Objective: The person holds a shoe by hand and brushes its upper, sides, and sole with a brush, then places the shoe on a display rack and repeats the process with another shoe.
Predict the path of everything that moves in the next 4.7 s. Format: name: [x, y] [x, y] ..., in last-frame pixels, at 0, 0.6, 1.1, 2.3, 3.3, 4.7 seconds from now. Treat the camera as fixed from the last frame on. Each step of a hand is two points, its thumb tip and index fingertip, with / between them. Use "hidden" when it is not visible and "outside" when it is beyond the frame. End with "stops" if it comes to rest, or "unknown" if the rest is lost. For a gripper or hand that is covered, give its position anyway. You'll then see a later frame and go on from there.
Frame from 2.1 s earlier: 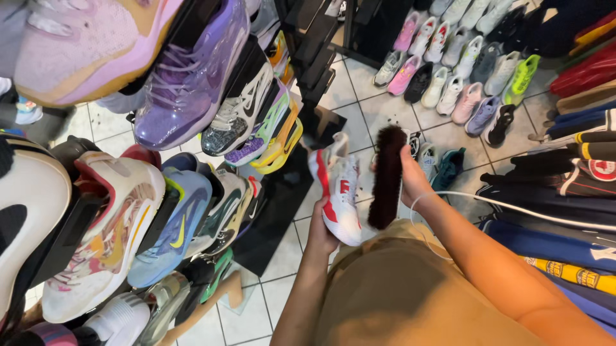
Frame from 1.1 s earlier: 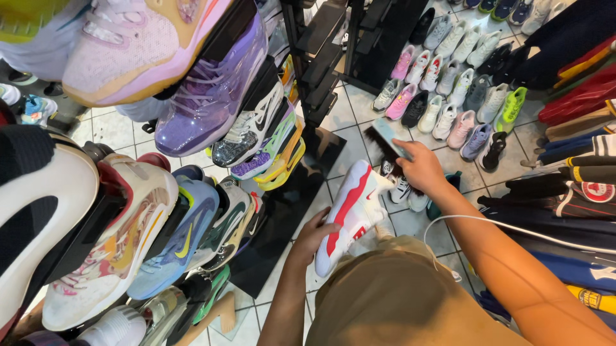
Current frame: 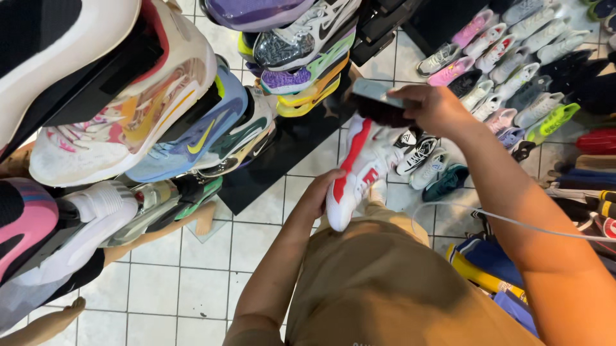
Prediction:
white and red sneaker: [358, 175] [337, 158] [336, 127] [359, 160] [349, 169] [349, 175]
hand brush with dark bristles: [379, 103] [339, 126] [329, 166] [411, 105] [411, 96] [411, 133]
left hand: [348, 173]/[352, 179] [338, 163]/[317, 155] [343, 149]/[351, 144] [335, 158]/[375, 167] [321, 176]/[377, 173] [401, 212]/[338, 194]
right hand: [406, 121]/[395, 100] [353, 163]/[351, 143] [347, 194]/[337, 175] [432, 129]/[433, 111] [434, 111]/[435, 88] [436, 150]/[423, 125]

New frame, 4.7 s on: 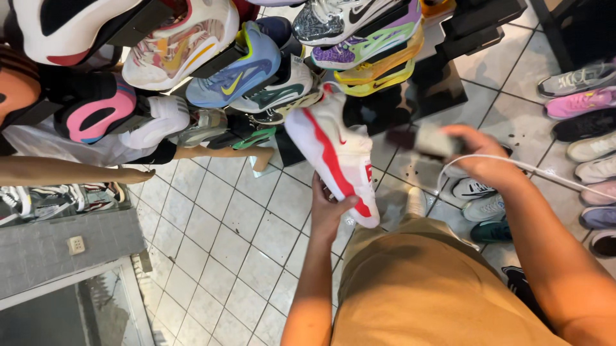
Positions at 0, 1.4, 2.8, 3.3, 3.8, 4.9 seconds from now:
white and red sneaker: [334, 157] [363, 186] [354, 197] [361, 183] [350, 194] [361, 181]
hand brush with dark bristles: [428, 143] [385, 159] [354, 173] [377, 129] [348, 169] [386, 118]
left hand: [358, 205]/[325, 171] [366, 230]/[338, 192] [364, 227]/[336, 194] [365, 229]/[336, 193] [363, 225]/[330, 192] [360, 226]/[334, 193]
right hand: [449, 169]/[445, 139] [403, 187]/[399, 175] [381, 186]/[374, 173] [392, 157]/[393, 146] [368, 189]/[363, 175] [417, 125]/[396, 124]

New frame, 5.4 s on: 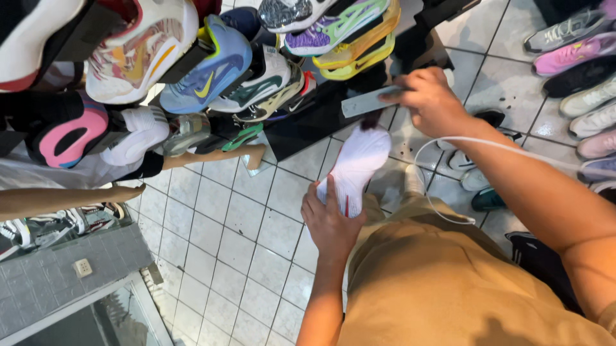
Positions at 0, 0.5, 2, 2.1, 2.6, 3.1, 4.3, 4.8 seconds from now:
white and red sneaker: [354, 169] [350, 164] [366, 144] [367, 143] [361, 149] [346, 155] [288, 185] [310, 186]
hand brush with dark bristles: [372, 103] [397, 89] [536, 33] [541, 31] [417, 85] [493, 76] [369, 169] [402, 141]
left hand: [360, 215]/[330, 183] [357, 213]/[326, 180] [369, 198]/[335, 162] [370, 196]/[336, 162] [364, 201]/[330, 166] [341, 188]/[349, 166] [316, 200]/[307, 183] [282, 188]/[303, 162]
right hand: [401, 105]/[384, 108] [436, 99]/[418, 101] [566, 65]/[561, 40] [559, 72]/[569, 37] [447, 114]/[441, 113] [505, 104]/[527, 72] [401, 185]/[388, 165] [427, 159]/[418, 141]

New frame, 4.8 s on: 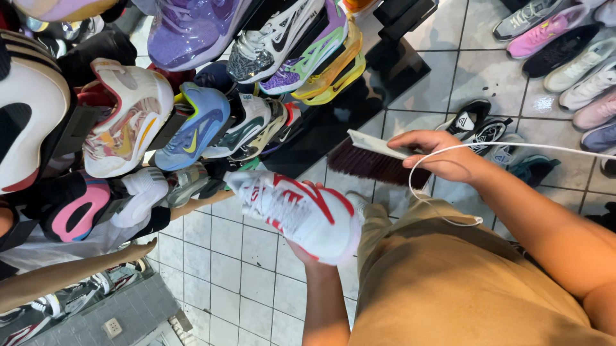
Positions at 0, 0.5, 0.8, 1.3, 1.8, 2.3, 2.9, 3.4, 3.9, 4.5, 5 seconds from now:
white and red sneaker: [300, 213] [313, 179] [323, 182] [322, 192] [315, 181] [309, 218] [284, 232] [278, 223] [274, 219] [324, 198] [313, 189]
hand brush with dark bristles: [377, 156] [381, 134] [342, 211] [345, 179] [362, 163] [369, 185] [371, 169] [379, 135] [330, 200] [319, 173] [348, 203]
left hand: [273, 222]/[291, 192] [294, 201]/[325, 192] [296, 198]/[327, 181] [303, 203]/[334, 198] [300, 198]/[326, 192] [344, 221]/[319, 211] [311, 236]/[275, 233] [279, 258]/[265, 217] [259, 239]/[270, 211] [344, 216]/[303, 197] [332, 209]/[288, 198]
right hand: [404, 169]/[393, 152] [401, 166]/[398, 133] [368, 218]/[350, 212] [375, 198]/[366, 187] [386, 171]/[384, 154] [398, 204]/[392, 182] [394, 175]/[387, 166] [402, 153]/[399, 128] [362, 205]/[351, 190] [357, 182]/[344, 173] [381, 212]/[372, 206]

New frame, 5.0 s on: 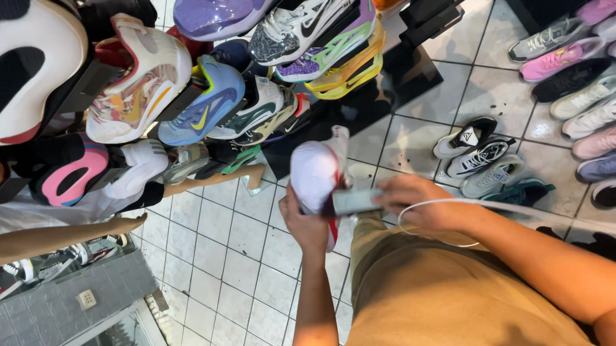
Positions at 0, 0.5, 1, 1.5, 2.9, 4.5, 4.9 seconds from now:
white and red sneaker: [320, 183] [349, 189] [355, 207] [308, 226] [322, 195] [281, 207] [348, 205]
hand brush with dark bristles: [356, 201] [383, 145] [406, 240] [427, 135] [355, 148] [360, 201] [326, 184]
left hand: [336, 205]/[293, 188] [355, 223]/[320, 186] [352, 226]/[351, 217] [325, 203]/[318, 205] [345, 211]/[310, 198] [263, 213]/[271, 199] [323, 196]/[334, 185]
right hand: [388, 214]/[380, 207] [414, 161]/[409, 153] [434, 215]/[409, 215] [450, 150]/[440, 128] [374, 191]/[388, 153] [387, 208]/[376, 197] [361, 184]/[351, 173]

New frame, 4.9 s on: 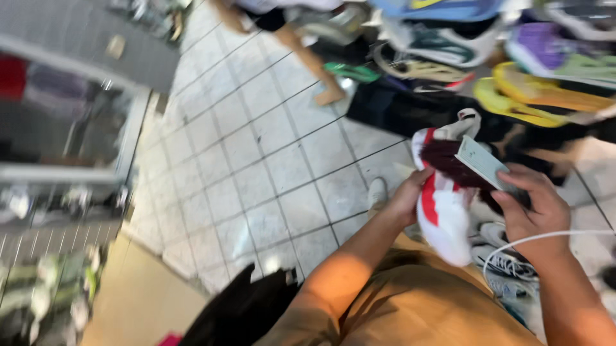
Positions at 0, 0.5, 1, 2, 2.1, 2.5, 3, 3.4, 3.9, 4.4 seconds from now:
white and red sneaker: [445, 197] [452, 162] [500, 191] [469, 153] [473, 159] [442, 149] [449, 152] [526, 166] [601, 204] outside
hand brush with dark bristles: [472, 166] hidden hidden [576, 223] [569, 216] [521, 204] [559, 272] [563, 273] [595, 314] outside
left hand: [438, 169]/[451, 171] [446, 147]/[461, 156] [494, 167]/[504, 178] [457, 144]/[458, 157] [466, 155]/[456, 165] [461, 156]/[427, 155] [459, 166]/[433, 144] [513, 181]/[511, 151] [523, 187]/[565, 112] outside

